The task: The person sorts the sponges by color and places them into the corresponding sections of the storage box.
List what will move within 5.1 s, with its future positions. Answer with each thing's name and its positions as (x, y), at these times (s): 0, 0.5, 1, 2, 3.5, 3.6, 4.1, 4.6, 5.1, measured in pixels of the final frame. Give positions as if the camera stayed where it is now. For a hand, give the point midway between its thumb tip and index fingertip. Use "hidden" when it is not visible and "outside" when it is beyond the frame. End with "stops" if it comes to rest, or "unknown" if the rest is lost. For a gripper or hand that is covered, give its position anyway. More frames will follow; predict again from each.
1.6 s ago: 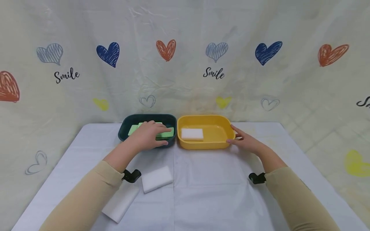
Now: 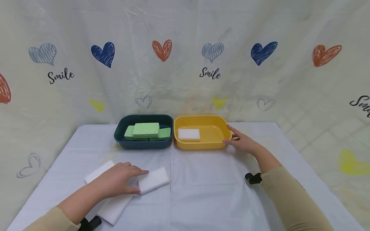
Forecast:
white rectangular sponge: (154, 181) (153, 180) (153, 178) (169, 153) (212, 133) stops
left hand: (148, 185) (150, 186) (150, 183) (167, 157) (211, 135) (212, 136) (213, 136) (212, 131) (204, 129)

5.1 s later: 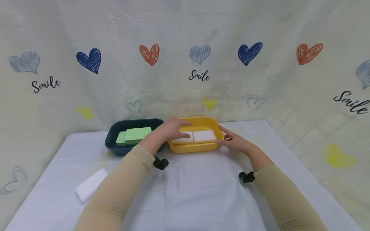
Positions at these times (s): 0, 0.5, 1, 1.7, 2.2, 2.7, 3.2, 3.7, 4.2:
white rectangular sponge: (91, 185) (91, 185) (91, 185) (91, 185) (91, 185) (91, 184) (92, 182) (92, 167) (119, 154)
left hand: (196, 131) (176, 136) (141, 147) (101, 175) (90, 187) (91, 191) (90, 188) (91, 176) (117, 160)

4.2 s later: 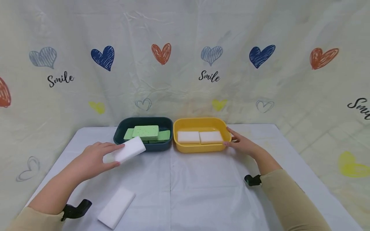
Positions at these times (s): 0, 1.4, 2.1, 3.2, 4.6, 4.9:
white rectangular sponge: (129, 150) (206, 133) (214, 134) stops
left hand: (126, 156) (206, 135) (216, 134) (201, 135) (137, 176) (133, 192)

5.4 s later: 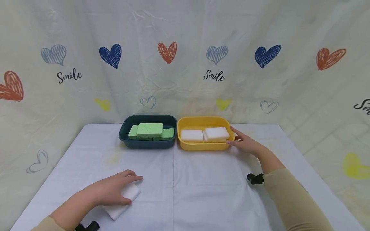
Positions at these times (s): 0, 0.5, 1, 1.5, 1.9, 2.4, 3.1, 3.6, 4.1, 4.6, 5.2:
white rectangular sponge: (122, 201) (132, 185) (131, 183) (130, 184) (130, 184) (130, 179) (151, 158) (177, 143) (192, 132) (197, 132) (195, 133)
left hand: (142, 192) (147, 182) (137, 183) (123, 190) (124, 189) (126, 184) (146, 163) (173, 146) (189, 134) (195, 133) (194, 134)

